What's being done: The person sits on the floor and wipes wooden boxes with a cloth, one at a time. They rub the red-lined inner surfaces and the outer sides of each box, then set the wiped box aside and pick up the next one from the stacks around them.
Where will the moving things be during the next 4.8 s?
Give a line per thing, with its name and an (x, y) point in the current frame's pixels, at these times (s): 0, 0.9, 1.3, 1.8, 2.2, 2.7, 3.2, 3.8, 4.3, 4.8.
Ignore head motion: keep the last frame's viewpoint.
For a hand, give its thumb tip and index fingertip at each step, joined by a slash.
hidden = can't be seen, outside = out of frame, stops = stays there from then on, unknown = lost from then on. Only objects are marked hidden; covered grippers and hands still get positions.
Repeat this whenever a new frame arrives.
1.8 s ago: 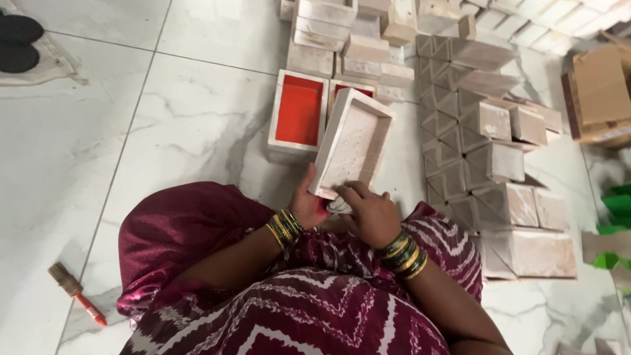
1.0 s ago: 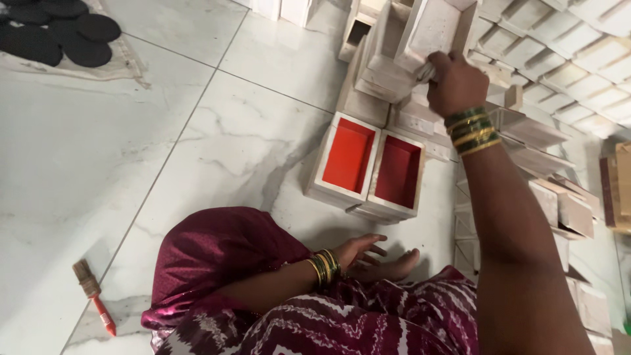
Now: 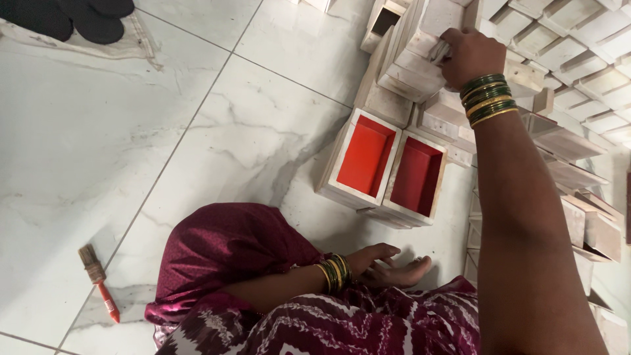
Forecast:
plain whitewashed wooden box: (444, 22) (448, 40) stops
crumpled off-white cloth: (440, 51) (434, 221) (446, 263) (437, 261) (440, 273) (438, 259) (432, 253) (421, 252) (403, 181) (405, 193)
left hand: (390, 250)/(398, 253) (391, 247)/(398, 244) (385, 245)/(388, 234) (259, 232)/(246, 196) (273, 263)/(255, 219) (285, 248)/(271, 208) (292, 228)/(284, 199) (293, 221)/(286, 197) (293, 209)/(284, 194) (339, 216)/(344, 208)
right hand: (442, 64)/(444, 39) (441, 230)/(440, 212) (443, 274)/(449, 257) (432, 267)/(440, 257) (439, 283)/(448, 266) (430, 272)/(446, 252) (429, 262)/(443, 239) (419, 256)/(420, 241) (379, 214)/(395, 187) (380, 221)/(390, 202)

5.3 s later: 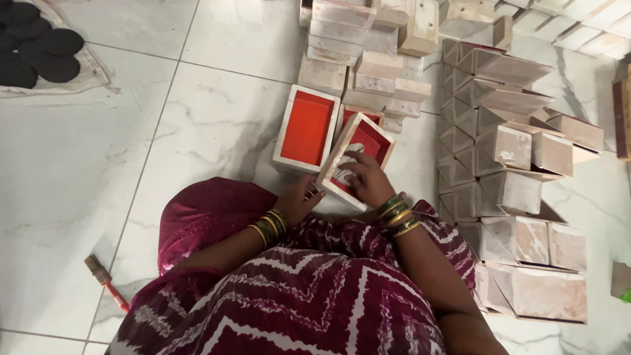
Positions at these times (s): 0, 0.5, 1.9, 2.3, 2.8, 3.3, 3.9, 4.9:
crumpled off-white cloth: (349, 164) (350, 136) (357, 141) (361, 138) (362, 135) (356, 126) (356, 113) (360, 119)
wooden box with dark red lining: (357, 161) (357, 159) (359, 158) (358, 158) (360, 156) (356, 149) (360, 138) (361, 137)
left hand: (323, 195)/(316, 182) (336, 197)/(332, 187) (335, 194)/(331, 183) (334, 195)/(331, 183) (336, 195)/(332, 183) (344, 192)/(336, 149) (358, 185)/(348, 121) (345, 143)/(338, 110)
right hand: (349, 178)/(341, 165) (353, 152)/(346, 133) (360, 154)/(360, 138) (373, 151)/(369, 136) (353, 143)/(357, 141) (355, 150)/(348, 134) (357, 127)/(359, 115) (361, 133)/(361, 128)

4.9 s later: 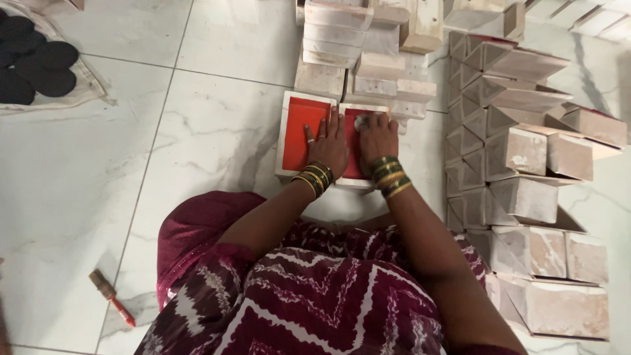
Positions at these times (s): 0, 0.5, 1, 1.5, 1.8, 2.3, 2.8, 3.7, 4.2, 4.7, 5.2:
crumpled off-white cloth: (362, 122) (356, 121) (357, 122) (354, 146) (354, 149) (358, 118) (356, 116) (374, 150) (404, 151) (401, 139) (410, 138)
wooden box with dark red lining: (362, 144) (362, 144) (362, 144) (362, 144) (362, 144) (362, 144) (362, 144) (362, 144) (362, 144) (358, 142) (372, 104)
left hand: (347, 148)/(339, 114) (346, 142)/(345, 114) (346, 143)/(336, 112) (344, 140)/(345, 114) (345, 141)/(337, 112) (344, 139)/(338, 110) (343, 141)/(337, 111) (341, 136)/(336, 111) (350, 151)/(361, 135) (353, 187)/(358, 173) (361, 166)/(363, 137)
right hand: (364, 137)/(364, 131) (352, 144)/(346, 129) (351, 140)/(353, 121) (362, 168)/(347, 151) (361, 161)/(355, 158) (349, 139)/(344, 124) (349, 140)/(347, 122) (382, 166)/(378, 151) (424, 145)/(413, 134) (420, 138)/(411, 127) (428, 132)/(422, 121)

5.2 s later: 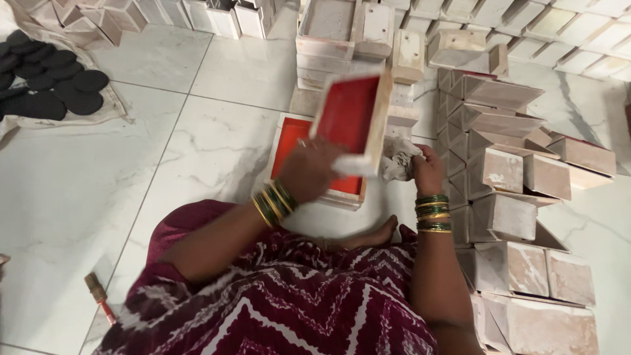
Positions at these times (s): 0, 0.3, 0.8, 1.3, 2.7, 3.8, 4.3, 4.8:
crumpled off-white cloth: (398, 160) (390, 164) (377, 179) (375, 181) (354, 140) (356, 146) (351, 144) (346, 142)
wooden box with dark red lining: (351, 120) (271, 34) (260, 100) (283, 97) (278, 91) stops
left hand: (343, 178)/(345, 151) (278, 87)/(279, 68) (262, 120)/(265, 112) (278, 121)/(279, 117) (330, 162)/(328, 126) (322, 165)/(335, 144) (322, 164)/(337, 141) (322, 163)/(337, 139)
right hand: (415, 154)/(409, 144) (406, 161)/(400, 150) (386, 173)/(381, 165) (384, 178)/(379, 168) (349, 168)/(354, 145) (343, 158)/(348, 153) (342, 159)/(344, 148) (335, 161)/(335, 140)

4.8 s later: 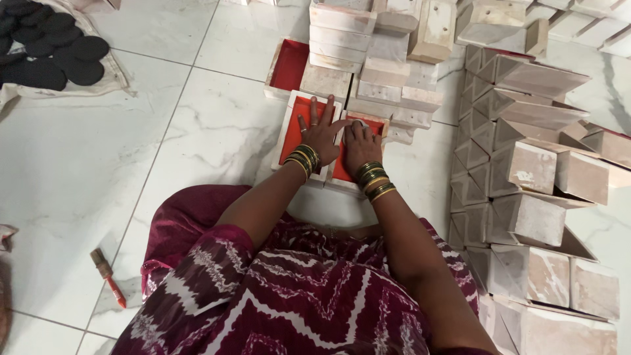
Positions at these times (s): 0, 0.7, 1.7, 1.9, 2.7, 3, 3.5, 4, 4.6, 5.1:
crumpled off-white cloth: (359, 125) hidden (348, 134) (348, 137) (343, 150) (348, 152) (349, 163) (363, 131) (366, 136) (398, 151)
left hand: (332, 147)/(349, 122) (342, 152)/(348, 123) (332, 149)/(344, 108) stops
right hand: (347, 145)/(348, 123) (337, 175)/(339, 169) (348, 146)/(347, 130) (346, 151)/(347, 128) (341, 156)/(343, 143) (348, 157)/(347, 140) (354, 172)/(350, 156) (367, 142)/(362, 123) (370, 137)/(369, 134) (398, 162)/(398, 143)

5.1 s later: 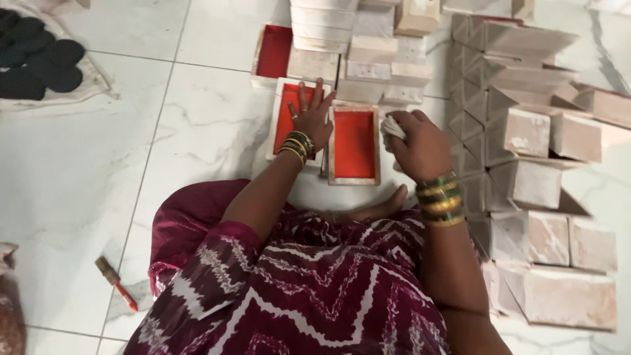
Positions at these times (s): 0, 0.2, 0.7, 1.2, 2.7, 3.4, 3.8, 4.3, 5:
crumpled off-white cloth: (392, 129) (407, 152) (420, 130) (417, 129) (417, 125) (363, 153) (426, 114) (368, 152) (372, 152)
wooden box with orange-red lining: (354, 144) (354, 144) (350, 140) (359, 129) (349, 119) (345, 95) (355, 127) (349, 149) (229, 42)
left hand: (328, 125)/(333, 92) (329, 125)/(334, 93) (372, 181)/(363, 165) (363, 168)/(365, 152) (297, 100)/(317, 92) (277, 91)/(310, 79) (296, 93)/(321, 84) (349, 119)/(372, 122) (255, 78)/(252, 62)
right hand: (394, 140)/(391, 121) (409, 153)/(408, 136) (421, 127)/(421, 116) (416, 125)/(419, 112) (418, 121)/(426, 101) (362, 159)/(350, 142) (422, 129)/(429, 97) (374, 170)/(361, 147) (378, 153)/(368, 133)

